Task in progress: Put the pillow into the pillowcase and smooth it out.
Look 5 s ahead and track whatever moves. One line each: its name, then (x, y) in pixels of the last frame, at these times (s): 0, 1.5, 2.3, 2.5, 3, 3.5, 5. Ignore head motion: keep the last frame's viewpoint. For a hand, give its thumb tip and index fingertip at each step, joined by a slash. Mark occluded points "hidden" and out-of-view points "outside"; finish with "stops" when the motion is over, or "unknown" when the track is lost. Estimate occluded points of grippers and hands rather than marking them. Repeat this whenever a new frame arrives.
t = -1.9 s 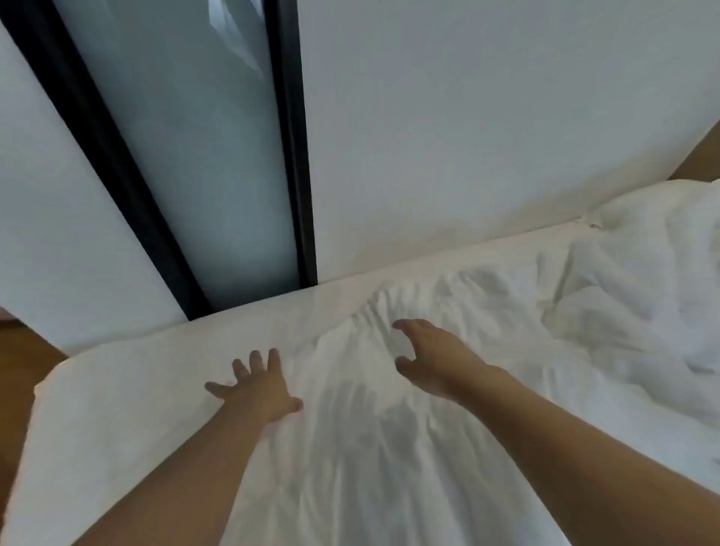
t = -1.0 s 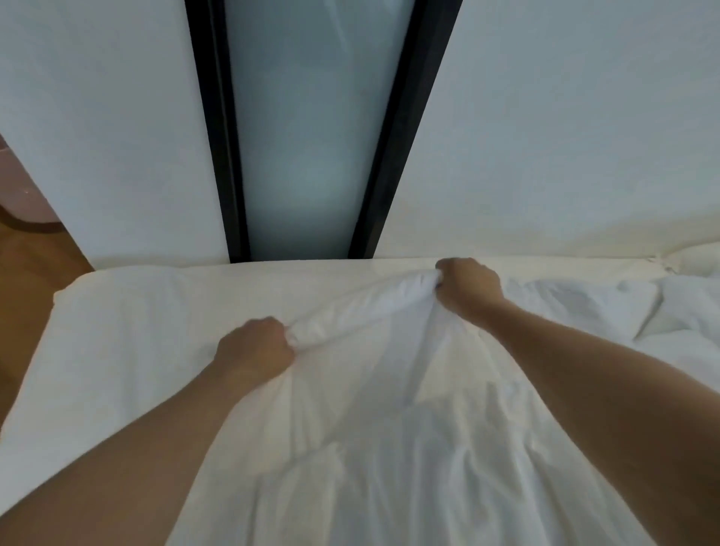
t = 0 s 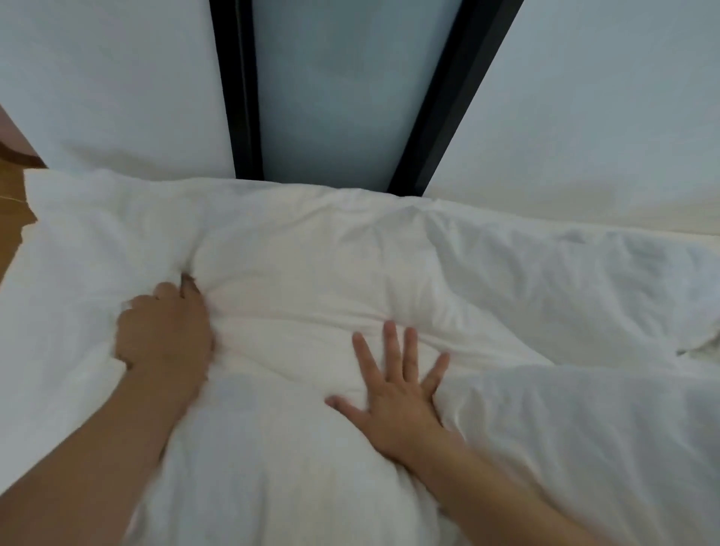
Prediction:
white duvet: (349, 349) outside outside outside outside outside hidden
left hand: (186, 300)/(163, 294) outside outside outside outside outside unknown
right hand: (334, 401)/(359, 335) outside unknown

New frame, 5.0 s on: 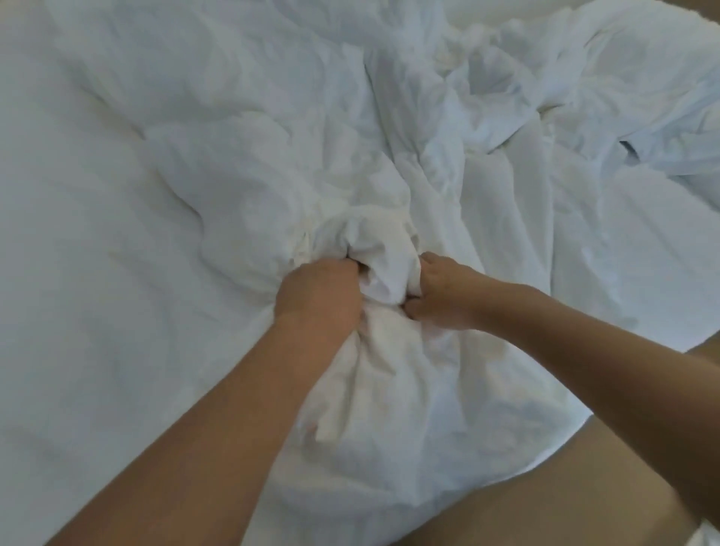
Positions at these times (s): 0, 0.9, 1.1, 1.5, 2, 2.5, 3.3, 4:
white duvet: (382, 225) (311, 260) (311, 271) (354, 249) (465, 187) (544, 205) (629, 196) (663, 126)
left hand: (344, 275)/(343, 270) (150, 259)/(122, 231) (324, 312)/(323, 269) (507, 342)/(474, 292) (496, 340)/(478, 333) (598, 362)/(583, 356) (707, 291)/(671, 259) outside/(681, 252)
right hand: (402, 302)/(403, 263) (214, 389)/(240, 385) (379, 331)/(370, 294) (527, 293)/(534, 265) (552, 242)/(544, 247) (651, 273)/(632, 281) outside outside

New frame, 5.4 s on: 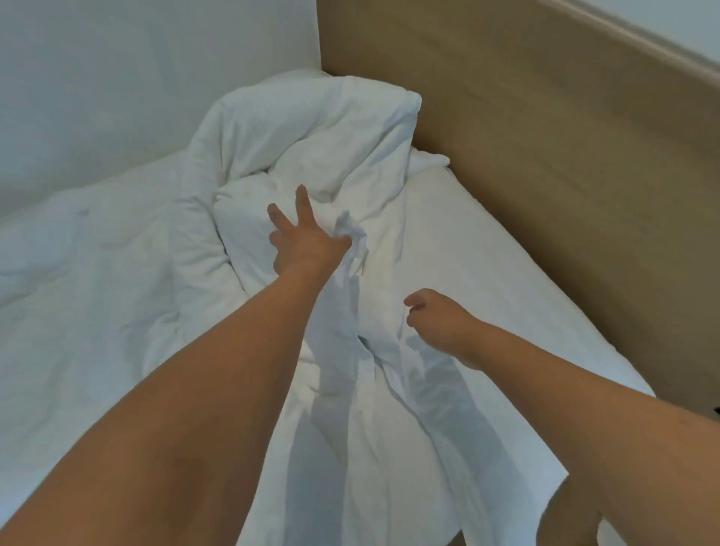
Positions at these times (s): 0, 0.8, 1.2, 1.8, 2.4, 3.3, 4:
white duvet: (248, 326) (60, 146) (570, 126) (262, 298) (301, 208) (310, 230) (336, 269)
right hand: (415, 317)/(404, 301) outside outside outside (427, 129)/(416, 113) (431, 212)/(440, 213) (440, 290)/(406, 292)

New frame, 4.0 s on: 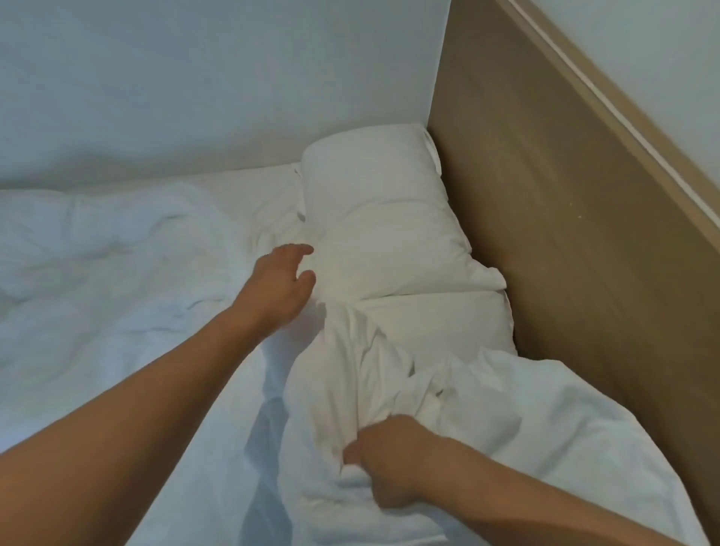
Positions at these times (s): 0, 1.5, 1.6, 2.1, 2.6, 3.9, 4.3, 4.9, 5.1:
white duvet: (281, 394) (188, 473) (203, 471) (248, 441) (308, 300) (359, 173) (355, 192) (247, 230) (223, 248)
left hand: (313, 268)/(308, 246) (294, 313)/(283, 303) (319, 347)/(300, 340) (311, 387)/(314, 332) (318, 187)/(314, 193) (383, 161)/(372, 144) (365, 211)/(363, 195) (226, 207)/(219, 209) (169, 251)/(158, 235)
right hand: (367, 484)/(339, 457) (352, 479)/(332, 469) (328, 495)/(325, 490) (345, 409)/(362, 401) (473, 154)/(474, 157) (398, 181)/(413, 168) (399, 186)/(415, 168) (253, 169)/(262, 153) (198, 240)/(208, 221)

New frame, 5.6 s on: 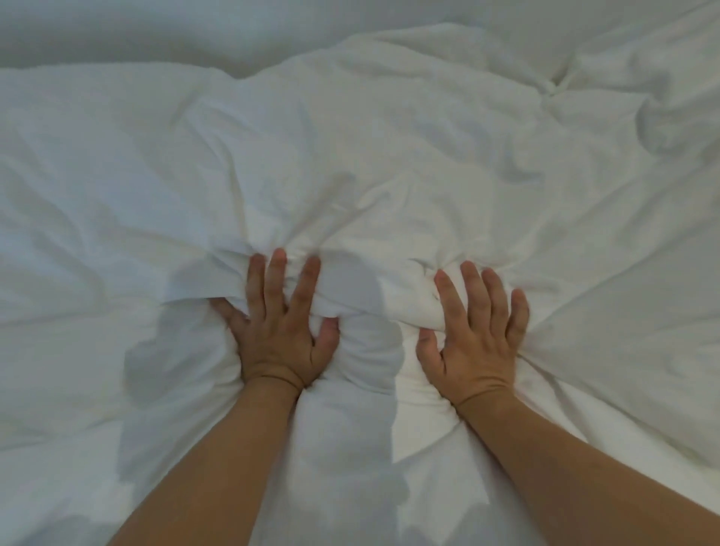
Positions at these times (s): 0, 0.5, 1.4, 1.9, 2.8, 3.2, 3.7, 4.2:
white duvet: (360, 293) (354, 282) (56, 424) (144, 291) (175, 257) (176, 227) (138, 238) (25, 258)
left hand: (330, 315)/(309, 258) (343, 311)/(327, 255) (5, 475)/outside (32, 105)/(14, 105) (86, 131)/(78, 111) (98, 91)/(95, 76) (96, 221)/(89, 173) outside/(27, 130)
right hand: (427, 326)/(446, 271) (429, 317)/(445, 270) (97, 372)/(110, 358) (219, 248)/(267, 208) (259, 13)/(288, 61) (233, 177)/(264, 143) (235, 178)/(269, 146) (94, 243)/(135, 200)

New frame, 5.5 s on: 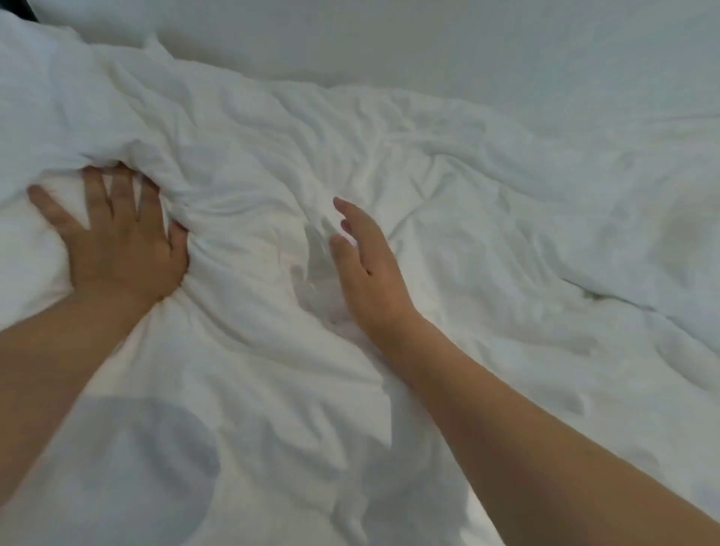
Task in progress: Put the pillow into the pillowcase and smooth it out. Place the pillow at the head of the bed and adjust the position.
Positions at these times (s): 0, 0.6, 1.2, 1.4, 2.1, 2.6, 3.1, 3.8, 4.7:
white duvet: (360, 315) outside outside outside hidden hidden hidden hidden hidden
left hand: (177, 228)/(142, 193) outside outside outside unknown
right hand: (340, 234)/(338, 200) outside outside outside unknown

